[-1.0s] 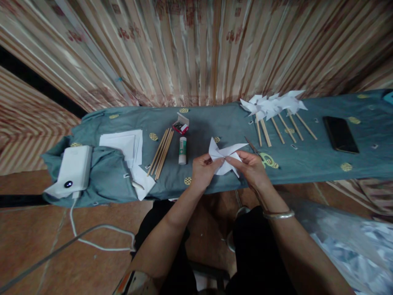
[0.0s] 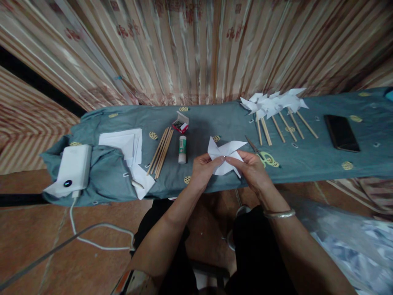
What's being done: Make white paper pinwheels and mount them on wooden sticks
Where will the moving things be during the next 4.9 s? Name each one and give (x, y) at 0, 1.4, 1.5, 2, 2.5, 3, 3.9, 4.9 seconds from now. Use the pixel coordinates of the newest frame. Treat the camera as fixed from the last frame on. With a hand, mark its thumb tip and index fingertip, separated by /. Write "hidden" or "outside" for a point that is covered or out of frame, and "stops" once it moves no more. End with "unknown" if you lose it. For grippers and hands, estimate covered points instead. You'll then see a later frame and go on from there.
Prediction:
white paper pinwheel: (225, 157) (220, 158) (220, 157) (217, 159) (229, 156) (230, 156) (229, 157) (244, 158)
wooden stick: (165, 154) (165, 154) (165, 154) (165, 154) (165, 154) (165, 146) (166, 147) (219, 177)
left hand: (228, 157)/(223, 157) (224, 157)/(220, 158) (224, 157)/(220, 159) (221, 158)/(217, 160) (178, 148)/(182, 150) (166, 152)/(167, 149) (165, 151)/(166, 150) (218, 175)/(212, 172)
right hand: (225, 158)/(225, 158) (222, 160)/(221, 158) (222, 160)/(221, 159) (218, 161)/(216, 159) (230, 159)/(229, 152) (232, 157)/(230, 152) (231, 157)/(229, 154) (247, 160)/(244, 158)

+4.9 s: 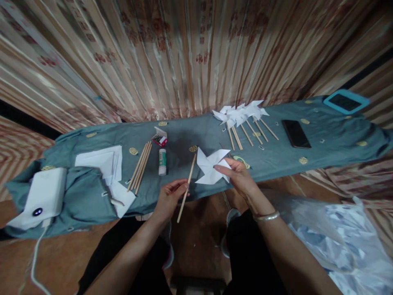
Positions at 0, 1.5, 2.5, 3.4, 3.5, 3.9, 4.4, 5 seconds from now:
white paper pinwheel: (212, 166) (208, 194) (206, 191) (205, 189) (205, 189) (206, 190) (208, 184) (208, 184)
wooden stick: (187, 186) (204, 194) (203, 196) (202, 197) (202, 197) (202, 197) (201, 199) (198, 210)
left hand: (192, 184)/(190, 182) (201, 202)/(202, 207) (199, 200)/(200, 207) (200, 200)/(200, 208) (200, 199)/(200, 208) (199, 200)/(200, 209) (200, 201)/(202, 206) (204, 203)/(206, 207)
right hand: (214, 168)/(213, 166) (219, 197)/(213, 193) (216, 192)/(212, 186) (217, 190)/(209, 185) (216, 189)/(209, 184) (217, 192)/(210, 185) (213, 183)/(211, 184) (212, 182)/(211, 184)

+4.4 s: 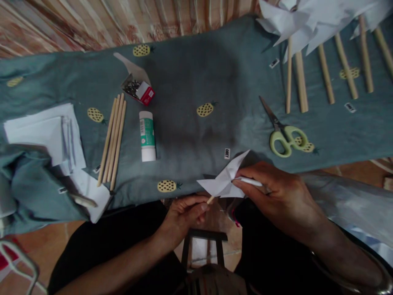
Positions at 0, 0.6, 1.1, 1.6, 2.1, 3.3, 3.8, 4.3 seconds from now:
white paper pinwheel: (228, 180) (226, 177) (235, 197) (230, 202) (225, 195) (222, 190) (222, 189) (226, 181)
wooden stick: (212, 197) (208, 219) (210, 201) (216, 199) (213, 197) (213, 198) (213, 198) (211, 205)
left hand: (212, 205)/(214, 204) (219, 215)/(220, 209) (210, 211)/(213, 209) (213, 211)/(214, 206) (212, 209)/(211, 206) (211, 205)/(212, 203) (212, 203)/(214, 203) (216, 209)/(216, 205)
right hand: (237, 182)/(233, 181) (236, 177)/(232, 178) (248, 201)/(243, 199) (250, 212)/(243, 208) (244, 208)/(237, 202) (240, 195)/(231, 184) (245, 190)/(230, 186) (236, 181)/(232, 181)

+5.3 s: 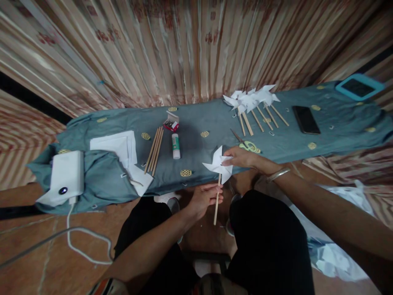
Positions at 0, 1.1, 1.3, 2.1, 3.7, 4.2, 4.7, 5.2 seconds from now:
right hand: (221, 166)/(224, 166) (223, 167)/(225, 165) (224, 167)/(227, 165) stops

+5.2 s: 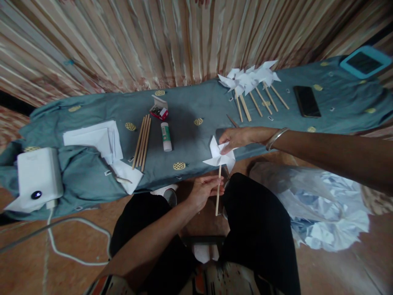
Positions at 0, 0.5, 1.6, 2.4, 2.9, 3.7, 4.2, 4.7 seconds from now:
white paper pinwheel: (219, 155) (219, 155) (231, 118) (231, 122) (231, 123) (227, 120) (220, 125) (215, 134)
wooden stick: (219, 186) (218, 184) (238, 159) (230, 160) (223, 155) (209, 127) (208, 118) (208, 118)
left hand: (225, 179)/(224, 179) (225, 179)/(224, 180) (230, 148)/(230, 148) (227, 150)/(223, 150) (221, 150)/(218, 149) (207, 135)/(206, 133) (197, 125)/(201, 125) (217, 138)/(214, 135)
right hand: (222, 155)/(226, 154) (223, 155)/(226, 154) (245, 121)/(237, 122) (239, 125)/(233, 123) (232, 126)/(230, 122) (228, 121)/(228, 118) (221, 126)/(220, 124) (213, 137)/(214, 137)

